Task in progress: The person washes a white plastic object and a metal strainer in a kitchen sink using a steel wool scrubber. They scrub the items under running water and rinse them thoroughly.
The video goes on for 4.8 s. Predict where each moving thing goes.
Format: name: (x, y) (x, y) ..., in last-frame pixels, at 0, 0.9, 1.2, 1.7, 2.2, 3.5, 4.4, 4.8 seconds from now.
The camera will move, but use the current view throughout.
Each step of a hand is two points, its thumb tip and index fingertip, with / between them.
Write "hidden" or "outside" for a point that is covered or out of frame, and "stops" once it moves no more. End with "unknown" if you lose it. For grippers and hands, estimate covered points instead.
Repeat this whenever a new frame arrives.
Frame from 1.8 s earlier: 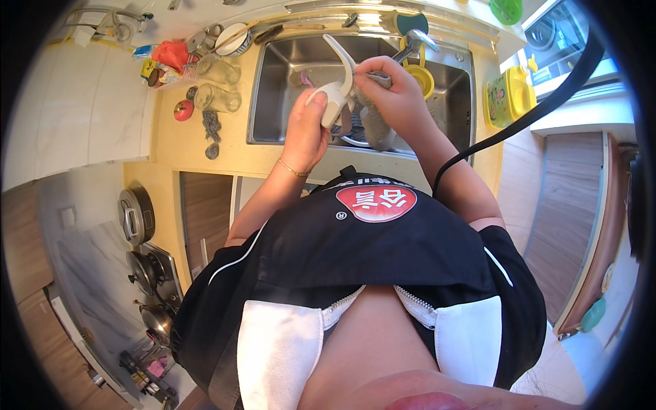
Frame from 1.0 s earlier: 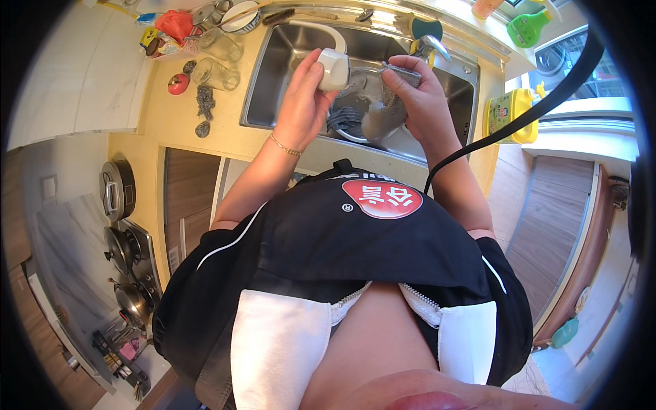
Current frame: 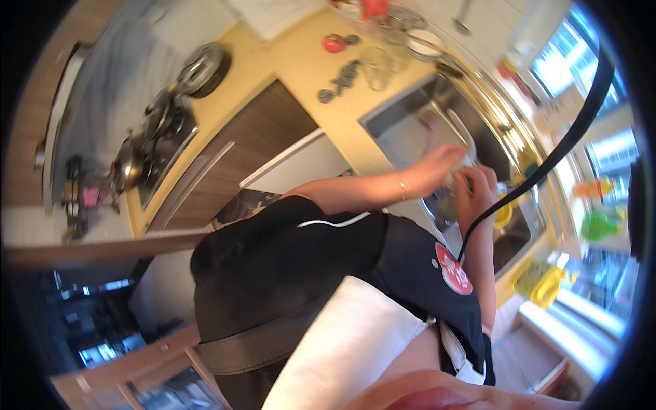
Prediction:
white plastic bottle lid with strap: (464, 162) (428, 141) (446, 157) (441, 168) (441, 175) (462, 174) (461, 180) (450, 193)
gray mesh scrubbing cloth: (448, 205) (414, 202) (420, 204) (429, 207) (438, 213) (454, 209) (459, 212) (456, 222)
left hand: (459, 149)/(463, 155) (429, 148)/(429, 155) (439, 156)/(443, 162) (433, 179)/(446, 162) (446, 160)/(454, 164) (461, 157)/(470, 164) (457, 154)/(468, 161) (454, 170)/(462, 182)
right hand: (461, 175)/(467, 171) (434, 154)/(439, 152) (443, 165)/(447, 163) (441, 178)/(445, 176) (448, 173)/(451, 173) (469, 183)/(473, 178) (475, 184)/(476, 182) (465, 194)/(476, 187)

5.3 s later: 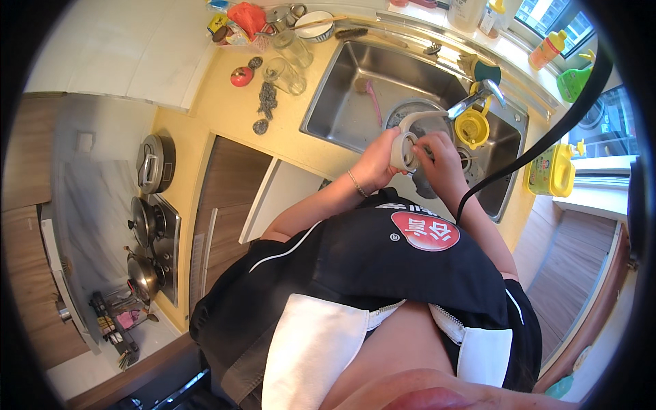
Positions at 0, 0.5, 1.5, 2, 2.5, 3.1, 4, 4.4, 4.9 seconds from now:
white plastic bottle lid with strap: (403, 152) (408, 151) (414, 171) (415, 167) (419, 163) (400, 156) (405, 144) (401, 132) (403, 142)
gray mesh scrubbing cloth: (423, 180) (424, 177) (421, 188) (427, 186) (422, 194) (402, 187) (419, 143) (419, 162) (417, 160)
left hand: (395, 128)/(412, 136) (397, 130)/(411, 137) (411, 147)/(423, 151) (413, 142)/(421, 145) (421, 143)/(429, 149) (403, 167)/(412, 151) (406, 157)/(417, 129) (399, 107)/(415, 120) (404, 116)/(419, 125)
right hand: (417, 150)/(421, 144) (425, 148)/(432, 140) (424, 154)/(427, 145) (430, 163)/(429, 153) (423, 174)/(424, 166) (410, 173)/(410, 167) (415, 146)/(414, 138) (417, 149)/(419, 141) (428, 135)/(432, 128)

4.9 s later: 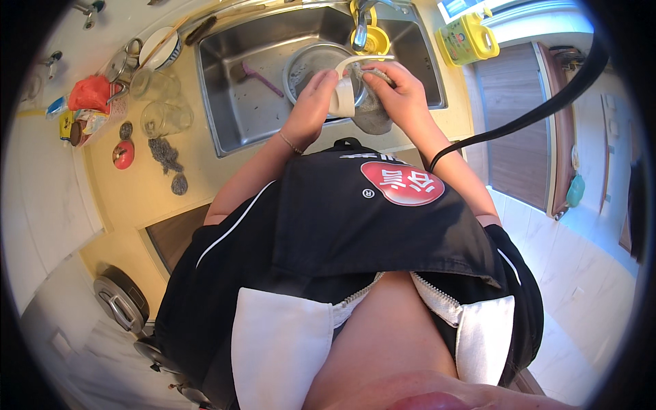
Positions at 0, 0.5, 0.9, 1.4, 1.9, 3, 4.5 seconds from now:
white plastic bottle lid with strap: (342, 98) (350, 111) (350, 117) (351, 120) (351, 116) (346, 123) (339, 125)
gray mesh scrubbing cloth: (372, 108) (373, 120) (371, 112) (378, 122) (378, 120) (400, 118) (393, 114)
left hand: (329, 73)/(346, 73) (336, 80)/(350, 81) (345, 96)/(355, 92) (345, 93)/(354, 93) (338, 78)/(354, 84) (334, 87)/(350, 97) (333, 89)/(347, 101)
right hand: (368, 78)/(366, 68) (357, 82)/(355, 71) (358, 86)/(358, 78) (370, 86)/(369, 79) (359, 96)/(358, 84) (378, 88)/(378, 79) (381, 94)/(379, 85)

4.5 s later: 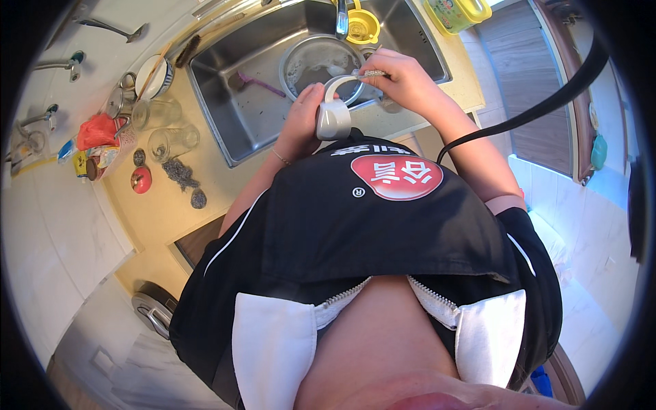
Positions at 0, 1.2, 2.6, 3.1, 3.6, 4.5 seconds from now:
white plastic bottle lid with strap: (333, 120) (355, 82) (345, 111) (348, 116) (349, 117) (356, 124)
gray mesh scrubbing cloth: (385, 98) (370, 114) (383, 114) (388, 115) (389, 107) (391, 106)
left hand: (319, 85)/(337, 94) (352, 96)/(351, 75) (358, 128)/(352, 96) (361, 131)/(355, 99) (365, 133)/(359, 104) (368, 138)/(364, 107)
right hand: (369, 81)/(365, 72) (359, 63)/(349, 64) (360, 77)/(359, 68) (366, 80)/(366, 71) (368, 74)/(368, 65) (367, 69)/(368, 60)

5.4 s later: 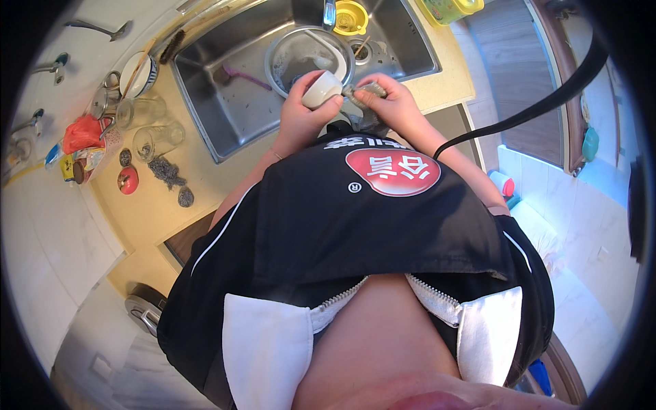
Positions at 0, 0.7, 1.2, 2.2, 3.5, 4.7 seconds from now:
white plastic bottle lid with strap: (322, 90) (329, 99) (329, 98) (328, 96) (344, 90) (334, 90)
gray mesh scrubbing cloth: (364, 111) (362, 112) (359, 108) (370, 106) (387, 62) (399, 83)
left hand: (339, 99)/(325, 76) (343, 112)/(329, 81) (345, 109)/(330, 80) (344, 107)/(330, 81) (363, 98)/(340, 72) (300, 90)/(318, 73)
right hand: (357, 96)/(357, 90) (344, 74)/(344, 67) (349, 93)/(341, 80) (362, 85)/(354, 75) (384, 29)/(367, 29) (381, 68)/(366, 61)

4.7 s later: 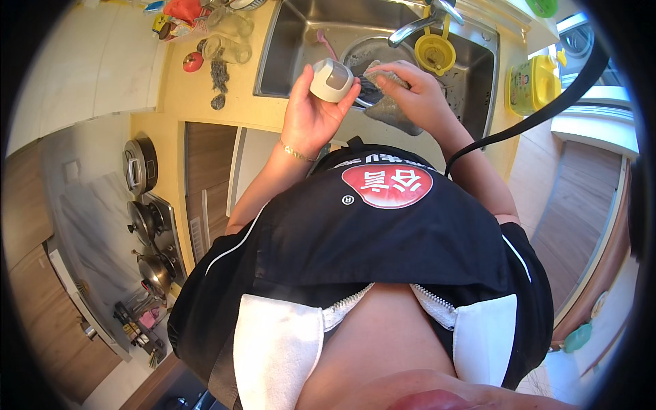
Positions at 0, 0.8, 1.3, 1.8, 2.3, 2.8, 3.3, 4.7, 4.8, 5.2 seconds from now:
white plastic bottle lid with strap: (332, 81) (349, 90) (361, 95) (350, 97) (348, 99) (367, 113) (370, 114) (354, 108) (355, 109) (363, 114)
gray mesh scrubbing cloth: (393, 107) (386, 101) (390, 104) (394, 97) (390, 110) (383, 84) (381, 87) (418, 84) (420, 89) (389, 93)
left hand: (303, 66)/(329, 63) (325, 73)/(352, 76) (337, 76)/(367, 82) (332, 83)/(346, 74) (331, 86)/(341, 76) (352, 90)/(374, 85) (358, 93)/(374, 90) (332, 86)/(360, 82) (333, 87)/(360, 81) (347, 93)/(367, 85)
right hand: (380, 83)/(374, 72) (367, 82)/(359, 75) (376, 65)/(367, 60) (393, 61)/(382, 54) (378, 87)/(371, 80) (378, 90)/(370, 68) (386, 92)/(372, 75) (441, 46)/(424, 44) (443, 46)/(422, 44) (378, 89)/(372, 73)

